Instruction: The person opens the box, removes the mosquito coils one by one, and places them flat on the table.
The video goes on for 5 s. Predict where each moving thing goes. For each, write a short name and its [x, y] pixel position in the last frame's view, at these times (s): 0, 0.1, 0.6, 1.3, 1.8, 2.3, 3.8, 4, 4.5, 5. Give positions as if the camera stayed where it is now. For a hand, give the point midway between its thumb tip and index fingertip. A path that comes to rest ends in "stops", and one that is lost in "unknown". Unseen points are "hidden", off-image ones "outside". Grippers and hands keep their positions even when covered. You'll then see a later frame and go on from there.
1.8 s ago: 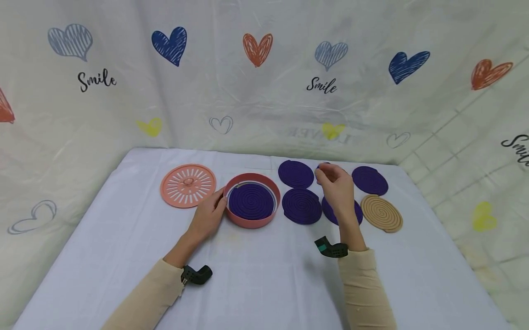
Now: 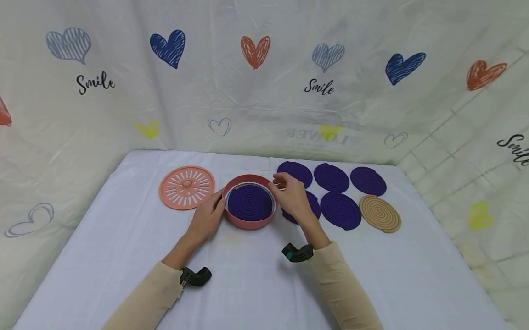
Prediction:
right hand: [277, 180] [275, 181] [268, 184] [263, 186] [260, 188] [262, 186] [264, 189] [263, 191] stops

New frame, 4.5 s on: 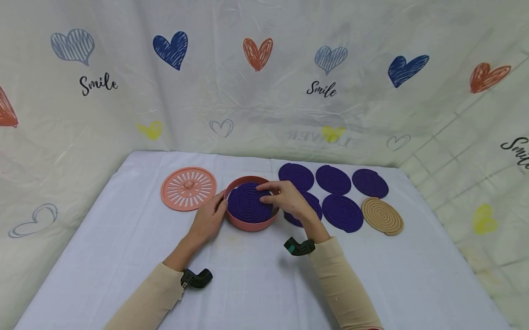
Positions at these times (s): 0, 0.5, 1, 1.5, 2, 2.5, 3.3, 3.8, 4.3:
purple mosquito coil: [250, 203] [250, 202] [254, 201] [258, 200] [265, 200] [273, 200] [282, 204] [286, 209] [292, 213]
right hand: [265, 195] [267, 196] [272, 193] [276, 193] [284, 194] [292, 196] [302, 200] [307, 204] [314, 208]

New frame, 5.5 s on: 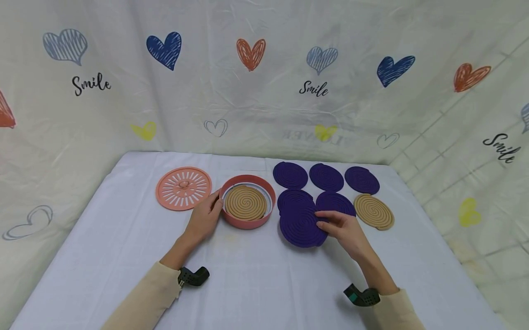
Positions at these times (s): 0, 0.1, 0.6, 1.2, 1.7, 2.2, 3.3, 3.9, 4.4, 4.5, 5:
purple mosquito coil: [303, 225] [304, 227] [308, 234] [307, 242] [304, 244] stops
right hand: [324, 221] [325, 222] [327, 228] [327, 236] [324, 239] [326, 239] [332, 241] [335, 240] [332, 227] [331, 223] [320, 210]

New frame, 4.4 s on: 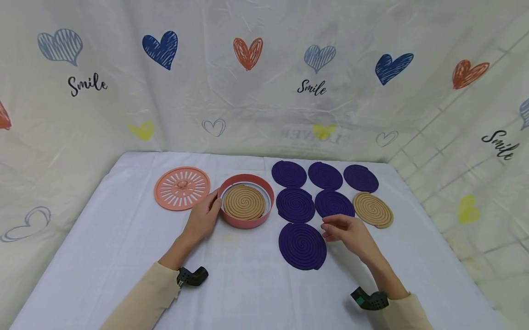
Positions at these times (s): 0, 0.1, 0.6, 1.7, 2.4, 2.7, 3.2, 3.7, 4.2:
right hand: [331, 226] [329, 222] [319, 209] [284, 186] [266, 188] [261, 189] [256, 191] stops

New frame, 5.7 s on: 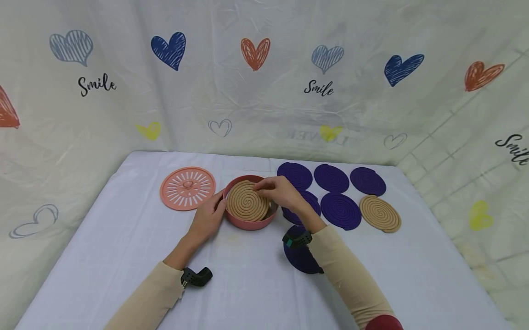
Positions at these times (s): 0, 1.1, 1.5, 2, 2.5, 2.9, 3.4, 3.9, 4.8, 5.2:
tan mosquito coil: [247, 201] [249, 199] [251, 197] [257, 196] [269, 196] [279, 199] [296, 204] [311, 209] [337, 228] [345, 236]
right hand: [262, 191] [265, 190] [268, 189] [276, 189] [288, 190] [301, 194] [318, 199] [333, 206] [359, 226] [367, 233]

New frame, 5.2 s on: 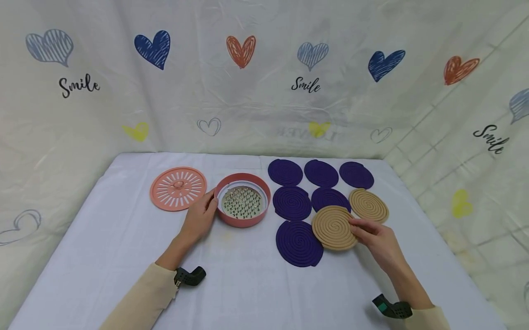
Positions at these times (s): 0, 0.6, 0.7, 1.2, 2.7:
tan mosquito coil: [336, 228] [344, 238] [345, 240] stops
right hand: [357, 224] [367, 235] [367, 237] [367, 243] unknown

